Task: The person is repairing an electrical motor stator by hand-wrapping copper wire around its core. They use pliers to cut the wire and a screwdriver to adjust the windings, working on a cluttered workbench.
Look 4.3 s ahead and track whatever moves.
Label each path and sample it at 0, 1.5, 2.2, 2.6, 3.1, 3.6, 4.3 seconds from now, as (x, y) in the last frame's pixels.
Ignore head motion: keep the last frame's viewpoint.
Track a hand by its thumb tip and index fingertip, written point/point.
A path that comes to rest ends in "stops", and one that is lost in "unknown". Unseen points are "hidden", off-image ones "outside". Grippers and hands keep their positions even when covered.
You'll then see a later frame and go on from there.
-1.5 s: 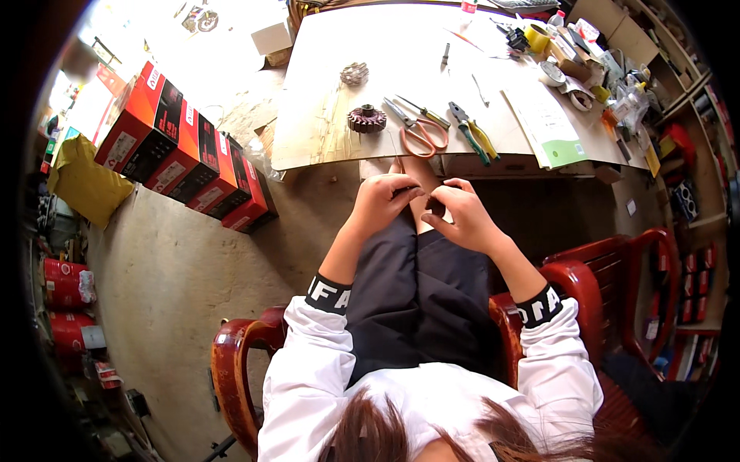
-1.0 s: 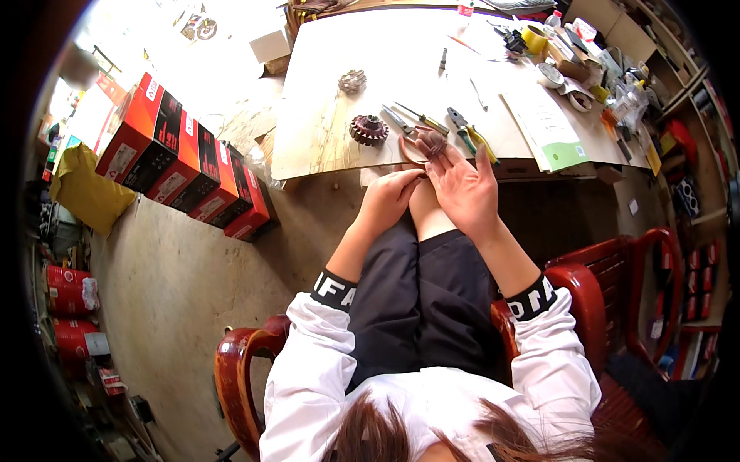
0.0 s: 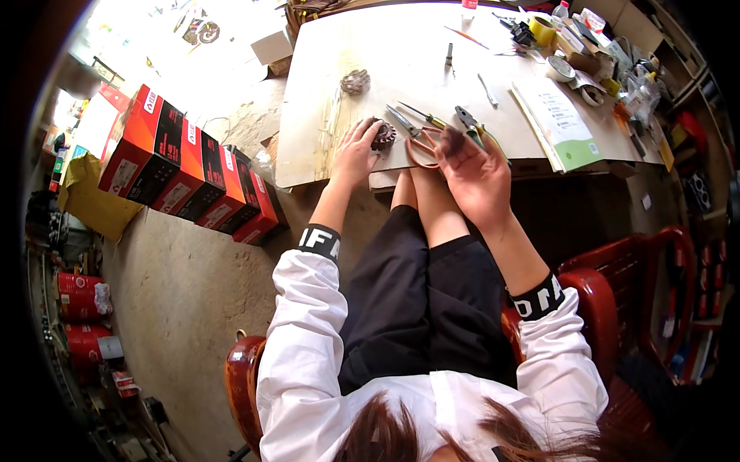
small coil of copper wire: (451, 141) hidden hidden (503, 147) (453, 133) (455, 149) (457, 172)
left hand: (375, 154)/(378, 122) (388, 153)/(390, 122) (392, 161)/(375, 135) (389, 163)/(374, 136) (393, 164)/(379, 136) (376, 159)/(369, 137) (390, 168)/(396, 137)
right hand: (484, 135)/(452, 129) (404, 211)/(411, 210) (492, 158)/(497, 166) (505, 131)/(500, 142) (456, 110)/(443, 127) (423, 227)/(419, 238) (479, 180)/(453, 159)

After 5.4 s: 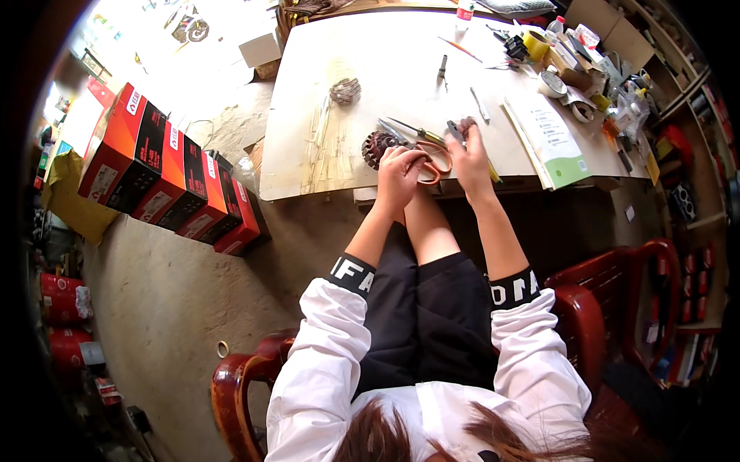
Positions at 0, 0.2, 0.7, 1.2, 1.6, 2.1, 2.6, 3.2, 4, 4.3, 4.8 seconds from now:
small coil of copper wire: (466, 127) (457, 142) (430, 184) (427, 143) (425, 144) (418, 148) (408, 153) (401, 156) (402, 150) stops
left hand: (420, 160)/(422, 155) (410, 161)/(412, 157) (403, 162)/(408, 159) (401, 162)/(408, 154) (416, 162)/(411, 150) (415, 161)/(408, 143) (403, 166)/(398, 135) (406, 169)/(412, 158) (403, 165)/(407, 160) stops
right hand: (451, 133)/(456, 121) (439, 165)/(444, 143) (418, 189)/(420, 193) (463, 139)/(430, 131) (444, 144)/(421, 136) (431, 151)/(414, 140) (410, 166)/(403, 150) (415, 164)/(399, 151) (413, 157)/(399, 146) (408, 153)/(400, 143) (407, 155)/(399, 148)

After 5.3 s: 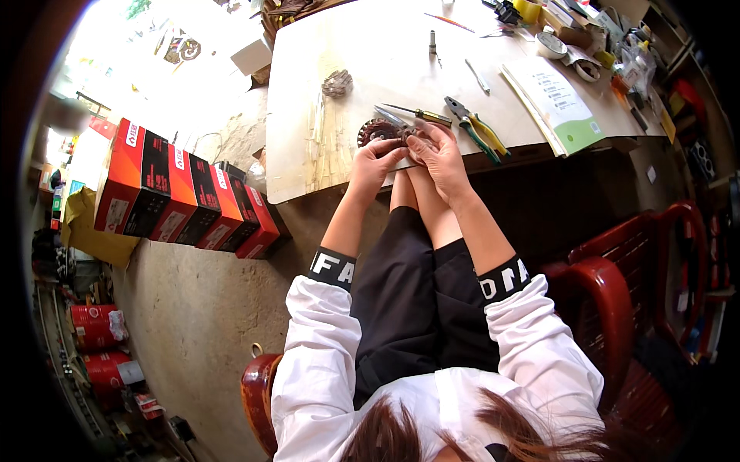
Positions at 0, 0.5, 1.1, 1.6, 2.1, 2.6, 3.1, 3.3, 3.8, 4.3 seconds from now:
copper-wound motor stator: (377, 134) (377, 134) (377, 134) (377, 134) (377, 134) (377, 134) (377, 134) (377, 134) (377, 141) (341, 234)
small coil of copper wire: (410, 134) (417, 151) (418, 160) (417, 162) (409, 160) (392, 188) hidden hidden hidden (398, 269)
left hand: (404, 150)/(404, 143) (410, 164)/(407, 150) (411, 171)/(416, 147) (410, 169)/(414, 153) (399, 168)/(392, 153) (376, 171)/(388, 168) (379, 166)/(392, 165) (372, 159)/(380, 161) (366, 157)/(352, 149) (290, 238)/(334, 233)
right hand: (411, 139)/(410, 126) (412, 151)/(410, 140) (412, 170)/(414, 150) (411, 169)/(414, 150) (413, 165)/(413, 153) (421, 167)/(422, 157) (436, 144)/(439, 130) (423, 141)/(427, 125) (369, 169)/(388, 119) (360, 262)/(321, 211)

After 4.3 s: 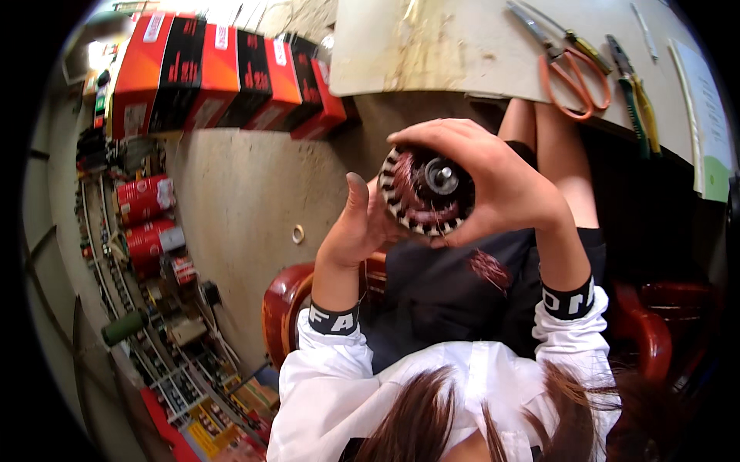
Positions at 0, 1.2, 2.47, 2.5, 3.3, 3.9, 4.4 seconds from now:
copper-wound motor stator: (425, 188) (305, 325) (325, 323) (326, 322) (333, 342) (330, 333) (329, 321)
left hand: (344, 170)/(414, 159) (267, 324)/(311, 287) (275, 312)/(317, 288) (275, 309)/(320, 287) (283, 306)/(346, 305) (289, 333)/(331, 292) (286, 326)/(327, 278)
right hand: (440, 228)/(401, 140) (349, 347)/(342, 338) (336, 332)/(337, 325) (340, 329)/(340, 321) (384, 368)/(361, 357) (370, 348)/(355, 339) (398, 329)/(392, 328)

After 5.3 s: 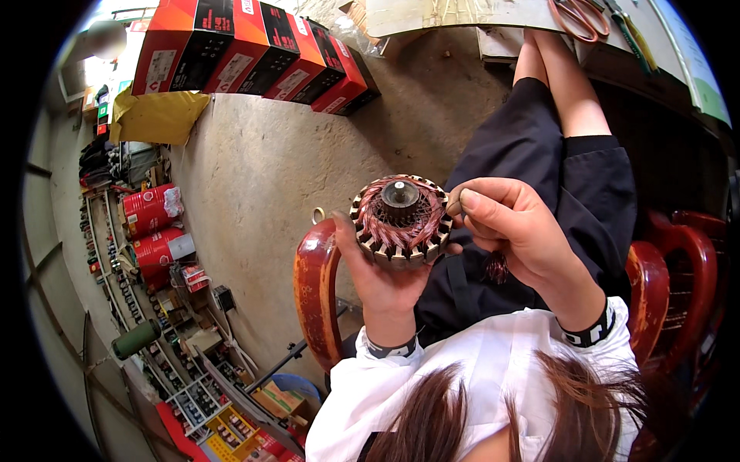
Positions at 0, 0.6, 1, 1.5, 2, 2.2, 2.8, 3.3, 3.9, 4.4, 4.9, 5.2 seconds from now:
copper-wound motor stator: (400, 218) (408, 214) (411, 214) (441, 94) outside outside outside outside stops
small coil of copper wire: (496, 267) (498, 264) (498, 261) (531, 211) (563, 165) (568, 155) (572, 146) (563, 167) (488, 223) (482, 225) (488, 249) (479, 254)
left hand: (321, 218)/(396, 180) (329, 213)/(405, 178) (333, 210)/(405, 177) (402, 87)/(441, 75) outside outside outside (538, 129)/(532, 106) (485, 227)/(493, 206) (475, 225)/(486, 212) (473, 288)/(481, 263) (463, 286)/(473, 264)
right hand: (467, 197)/(443, 204) (470, 189)/(446, 200) (470, 186)/(447, 195) (525, 134)/(507, 136) (562, 106)/(548, 105) (568, 99)/(556, 96) (577, 90)/(565, 87) (581, 105)/(566, 97) (534, 235)/(530, 171) (496, 255)/(503, 224) (514, 251)/(501, 245) (506, 255)/(488, 248)

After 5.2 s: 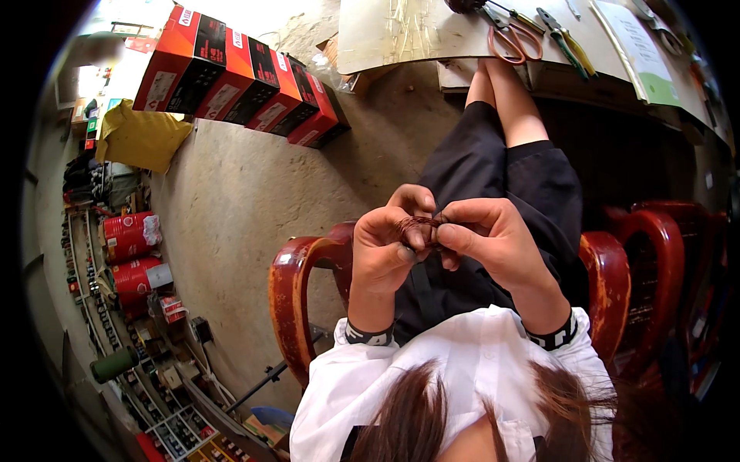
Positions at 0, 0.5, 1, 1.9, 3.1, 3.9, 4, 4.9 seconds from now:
small coil of copper wire: (419, 232) (427, 214) (419, 243) (414, 218) (423, 200) (414, 210) (415, 210) (421, 205)
left hand: (406, 256)/(414, 241) (401, 226)/(426, 218) (424, 273)/(434, 196) (417, 232)/(426, 206) (403, 193)/(427, 185) (400, 212)/(423, 203) (400, 209)/(423, 200) (362, 189)/(381, 172)
right hand: (441, 231)/(429, 231) (454, 211)/(434, 215) (440, 236)/(426, 240) (444, 226)/(428, 217) (444, 208)/(435, 215) (426, 228)/(422, 243) (425, 227)/(421, 242) (436, 212)/(430, 243)

